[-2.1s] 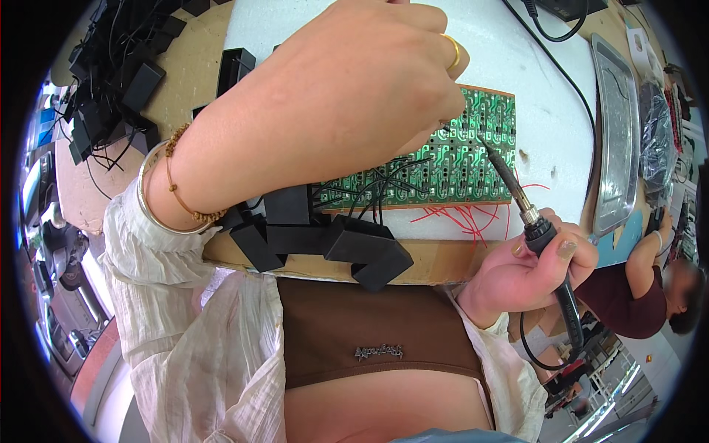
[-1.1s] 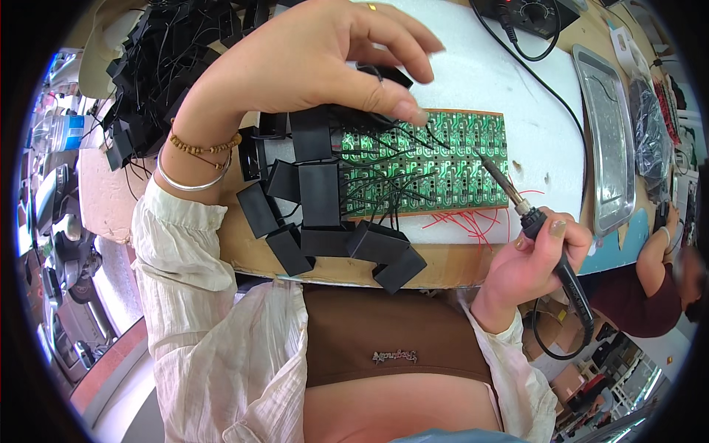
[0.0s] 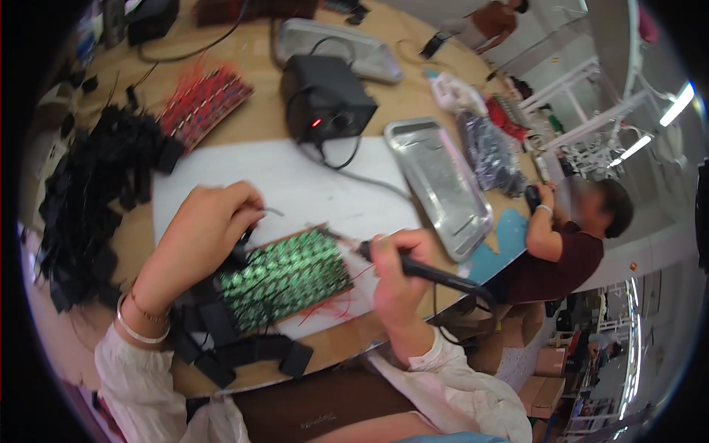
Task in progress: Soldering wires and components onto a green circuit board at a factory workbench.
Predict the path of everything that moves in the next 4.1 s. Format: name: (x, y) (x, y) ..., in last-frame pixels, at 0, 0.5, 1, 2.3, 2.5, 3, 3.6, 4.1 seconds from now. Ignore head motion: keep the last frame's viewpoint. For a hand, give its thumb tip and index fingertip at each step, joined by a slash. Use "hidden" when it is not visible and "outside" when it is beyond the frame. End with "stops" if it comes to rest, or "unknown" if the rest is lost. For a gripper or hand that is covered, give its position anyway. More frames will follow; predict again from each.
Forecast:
soldering iron: (382, 255) (381, 251) (368, 257) (362, 254) stops
left hand: (259, 215)/(259, 210) (270, 224)/(263, 217) (281, 222)/(272, 217) (259, 217)/(249, 227) (257, 218)/(248, 226) (258, 214)/(245, 227) stops

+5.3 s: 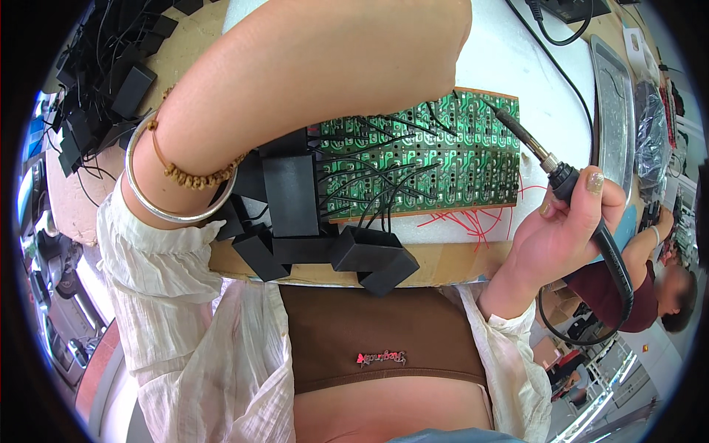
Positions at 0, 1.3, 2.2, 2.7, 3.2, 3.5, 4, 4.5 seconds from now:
soldering iron: (565, 182) (577, 205) (572, 208) (566, 213) (547, 231) (529, 246) (526, 249) (513, 260)
left hand: (425, 47)/(395, 55) outside unknown
right hand: (594, 168)/(587, 187) (603, 200)/(591, 207) (596, 197)/(585, 212) (593, 203)/(578, 217) (573, 224)/(565, 232) (552, 242)/(545, 247) (546, 248)/(543, 250) (529, 262)/(533, 259)

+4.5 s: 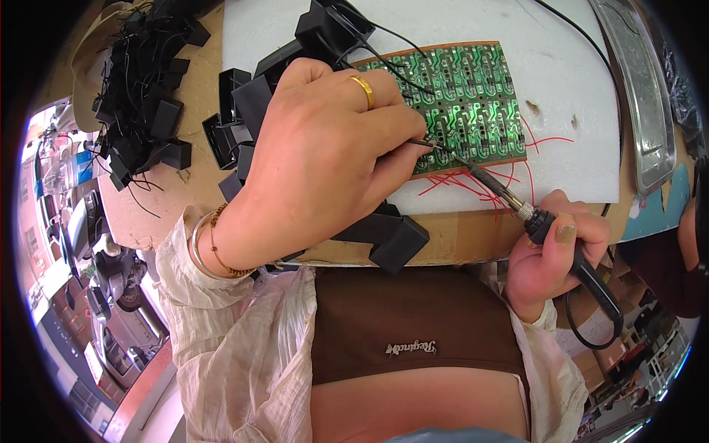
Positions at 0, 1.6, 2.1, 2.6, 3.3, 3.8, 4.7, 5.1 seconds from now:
soldering iron: (541, 226) (538, 234) (537, 232) (551, 235) (551, 228) (559, 210) (541, 199) (544, 201)
left hand: (403, 140)/(402, 136) (394, 147)/(398, 143) (394, 147)/(398, 143) (395, 148)/(399, 144) (389, 126)/(412, 108) (395, 125)/(399, 116) (402, 127)/(410, 116) (402, 131)/(412, 117)
right hand: (558, 226)/(568, 225) (555, 243)/(564, 231) (555, 238)/(568, 230) (574, 242)/(578, 235) (575, 231)/(576, 227) (586, 214)/(587, 211) (562, 197)/(574, 200) (564, 193)/(575, 199)

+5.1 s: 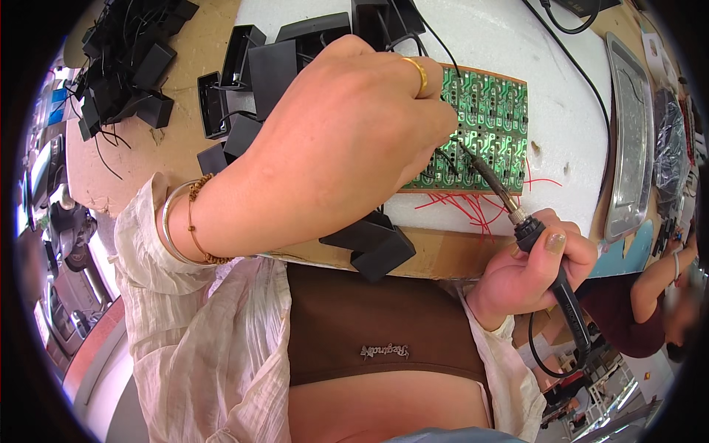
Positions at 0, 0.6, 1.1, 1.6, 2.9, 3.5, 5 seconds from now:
soldering iron: (531, 234) (532, 232) (532, 232) (533, 232) (546, 240) (541, 240) (531, 226)
left hand: (415, 138)/(430, 128) (413, 137)/(424, 131) (414, 137)/(424, 131) (411, 136)/(424, 129) (412, 136)/(425, 128) (418, 128)/(433, 114) (243, 20)/(229, 18)
right hand: (553, 231)/(557, 237) (555, 230)/(559, 239) (558, 228)/(559, 236) (562, 225)/(559, 235) (578, 244)/(564, 245) (567, 247)/(560, 246) (549, 220)/(546, 228)

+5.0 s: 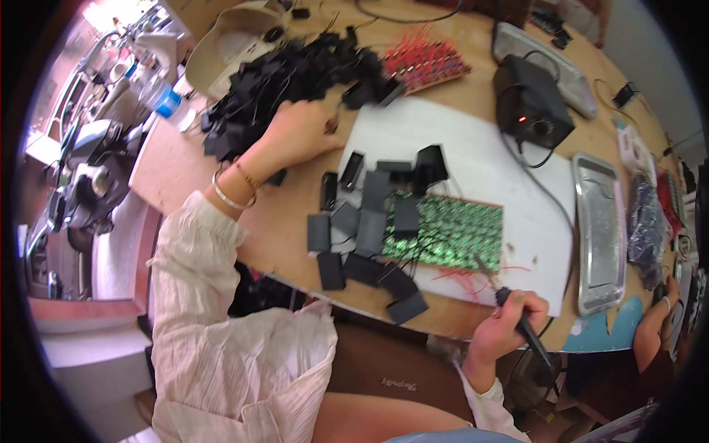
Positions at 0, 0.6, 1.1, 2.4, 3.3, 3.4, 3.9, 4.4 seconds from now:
soldering iron: (506, 298) (502, 297) (503, 297) (519, 256) stops
left hand: (336, 141)/(325, 135) (343, 139)/(338, 132) (407, 2)/(435, 5) (469, 194)/(465, 189) (461, 188)/(454, 187) stops
right hand: (518, 291)/(518, 299) (513, 291)/(518, 298) (514, 294)/(519, 299) (536, 248)/(536, 260) (529, 240)/(533, 255) stops

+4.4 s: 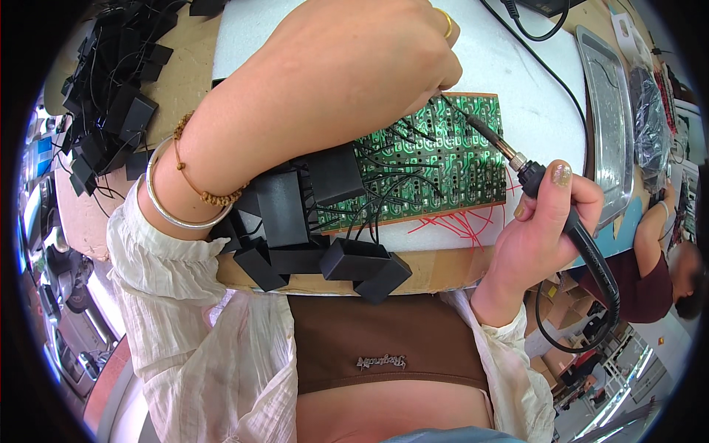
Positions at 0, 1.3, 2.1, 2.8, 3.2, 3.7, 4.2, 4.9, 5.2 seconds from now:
soldering iron: (533, 177) (548, 189) (555, 187) (606, 188) (581, 185) (544, 206) (541, 220) stops
left hand: (430, 80)/(416, 78) (426, 82)/(409, 78) (419, 89)/(429, 78) (408, 43)/(421, 33) (432, 80)/(433, 63) (432, 103)/(428, 94) (454, 117)/(454, 110) (445, 97)/(440, 106) (445, 100)/(440, 109)
right hand: (558, 167)/(557, 184) (580, 178)/(571, 195) (577, 179)/(567, 185) (629, 184)/(617, 198) (603, 175)/(591, 181) (572, 198)/(567, 208) (566, 209)/(566, 222) stops

